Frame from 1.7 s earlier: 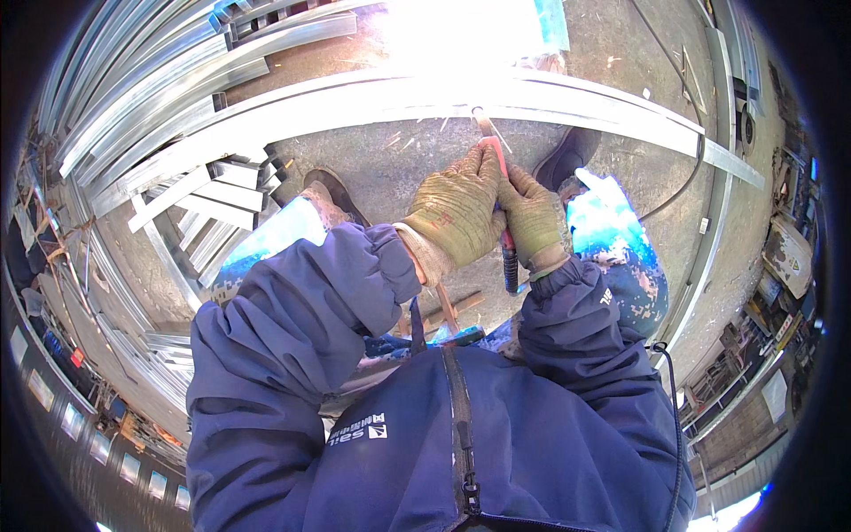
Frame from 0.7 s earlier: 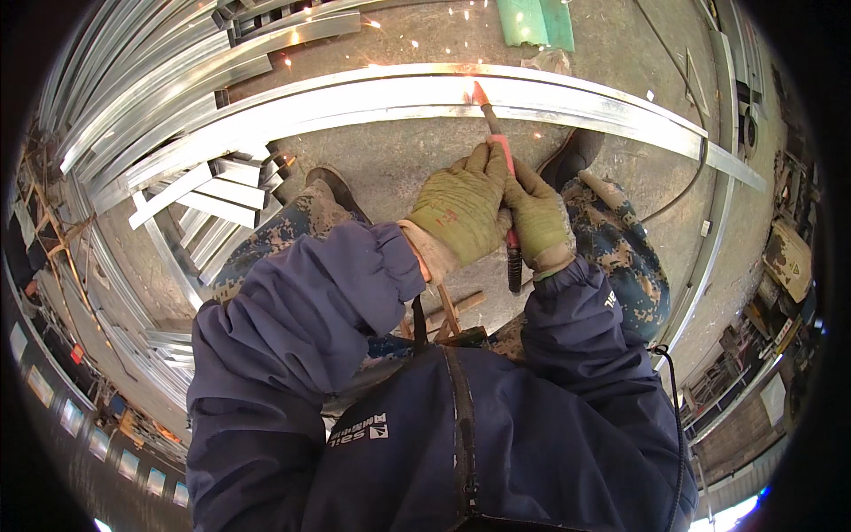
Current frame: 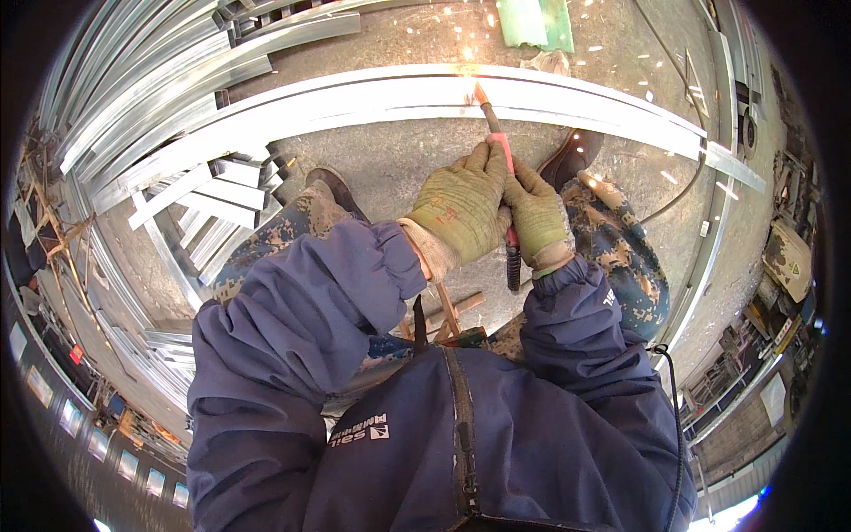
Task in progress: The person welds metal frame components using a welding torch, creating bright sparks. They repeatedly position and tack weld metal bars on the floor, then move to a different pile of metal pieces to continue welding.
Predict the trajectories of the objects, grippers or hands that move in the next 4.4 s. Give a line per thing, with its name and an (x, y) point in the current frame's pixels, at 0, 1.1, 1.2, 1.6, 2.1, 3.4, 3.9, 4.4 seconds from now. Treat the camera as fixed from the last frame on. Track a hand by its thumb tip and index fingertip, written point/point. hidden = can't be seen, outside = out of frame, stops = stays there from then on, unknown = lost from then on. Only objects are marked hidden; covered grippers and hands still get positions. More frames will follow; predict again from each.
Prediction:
red-handled welding torch: (503, 158) (505, 157) (504, 157) (504, 157) (518, 162) (510, 171) (516, 167) (523, 168)
left hand: (501, 210)/(492, 142) (504, 209)/(494, 141) (503, 208)/(494, 141) (504, 207)/(493, 140) (509, 209)/(503, 147) (416, 123)/(418, 79) (406, 122)/(419, 85) (403, 113)/(417, 76)
right hand: (500, 169)/(492, 156) (499, 167)/(493, 154) (500, 167)/(493, 154) (500, 165)/(492, 154) (511, 168)/(504, 158) (510, 175)/(498, 180) (514, 172)/(504, 173) (521, 176)/(510, 171)

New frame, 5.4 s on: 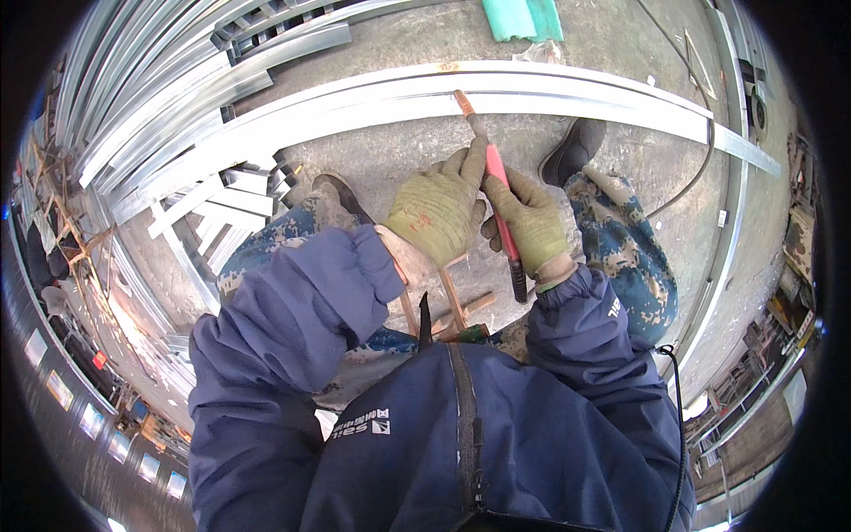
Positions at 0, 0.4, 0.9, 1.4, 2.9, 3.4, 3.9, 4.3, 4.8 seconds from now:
red-handled welding torch: (496, 173) (498, 169) (497, 167) (499, 166) (496, 161) stops
left hand: (478, 207)/(476, 139) (480, 204)/(478, 135) (481, 199)/(475, 132) (482, 202)/(478, 133) (481, 194)/(476, 126) (482, 188)/(476, 128) (481, 188)/(480, 121) (475, 200)/(466, 136) (477, 192)/(472, 133)
right hand: (490, 181)/(485, 172) (492, 176)/(486, 169) (489, 176)/(482, 170) (493, 174)/(485, 166) (488, 170)/(482, 165) stops

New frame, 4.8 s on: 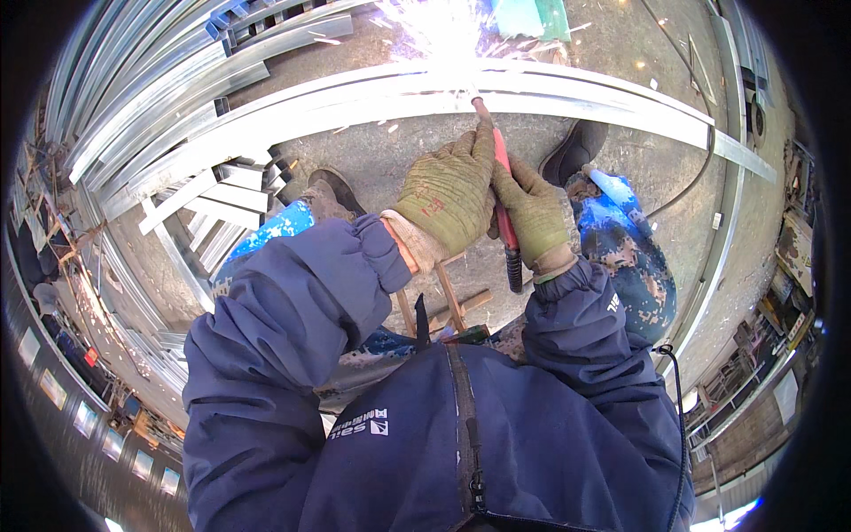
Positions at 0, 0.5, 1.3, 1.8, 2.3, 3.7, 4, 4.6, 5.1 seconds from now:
red-handled welding torch: (501, 157) (501, 156) (510, 156) (512, 164) (496, 180) (497, 171) stops
left hand: (482, 194)/(477, 133) (484, 191)/(480, 126) (399, 105)/(395, 66) (397, 95)/(396, 74) (487, 196)/(460, 151) (509, 197)/(479, 168) (508, 196)/(478, 161) (510, 194)/(482, 171) (509, 195)/(476, 162)
right hand: (494, 165)/(484, 161) (496, 162)/(485, 154) (503, 163)/(503, 154) (506, 174)/(503, 162) (492, 189)/(486, 180) (492, 180)/(485, 171) stops

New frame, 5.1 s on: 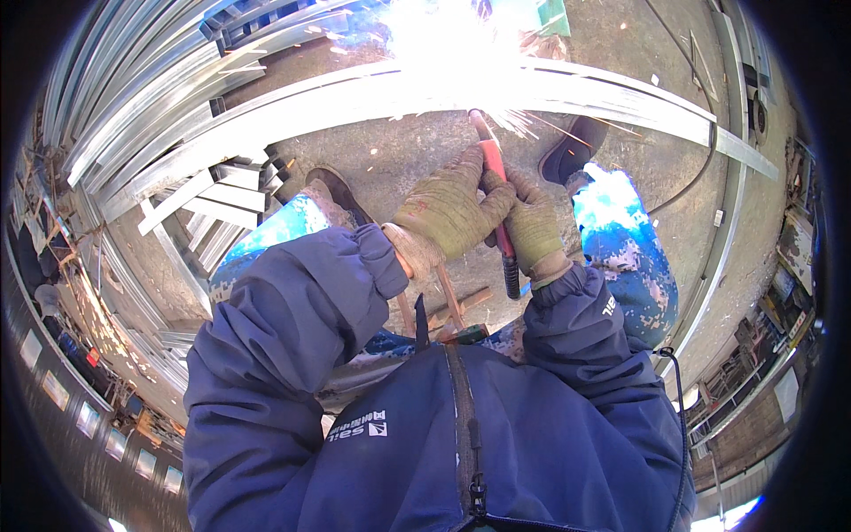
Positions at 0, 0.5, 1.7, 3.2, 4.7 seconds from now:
left hand: (508, 195)/(474, 161) (509, 194)/(478, 164) (509, 189)/(479, 151) (506, 182)/(473, 144) (500, 175)/(474, 157)

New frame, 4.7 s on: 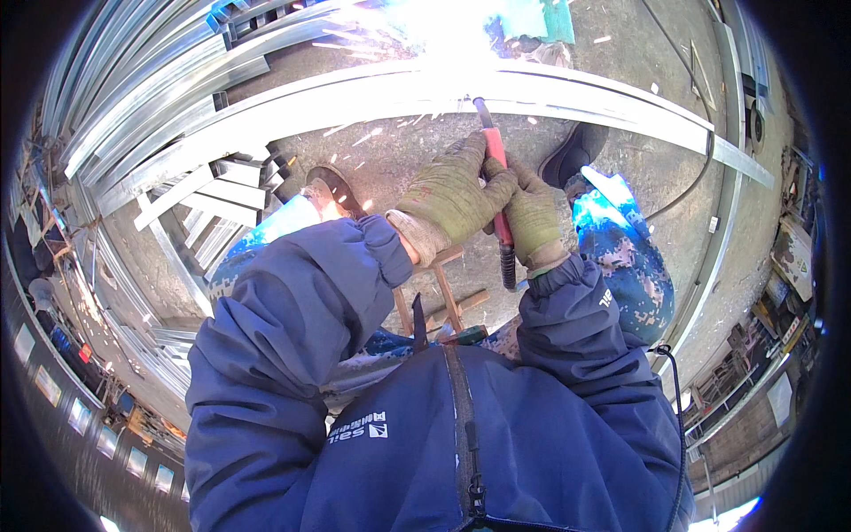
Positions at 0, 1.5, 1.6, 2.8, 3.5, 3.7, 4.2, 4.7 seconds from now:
red-handled welding torch: (497, 156) (505, 155) (512, 155) (516, 169) (506, 179) stops
left hand: (506, 177)/(481, 159) (496, 155)/(473, 116) (457, 122)/(435, 81) (400, 100)/(399, 76) (490, 224)/(491, 159) stops
right hand: (493, 165)/(484, 157) (500, 161)/(494, 153) (504, 161)/(501, 153) (510, 182)/(504, 169) (502, 191)/(490, 179) stops

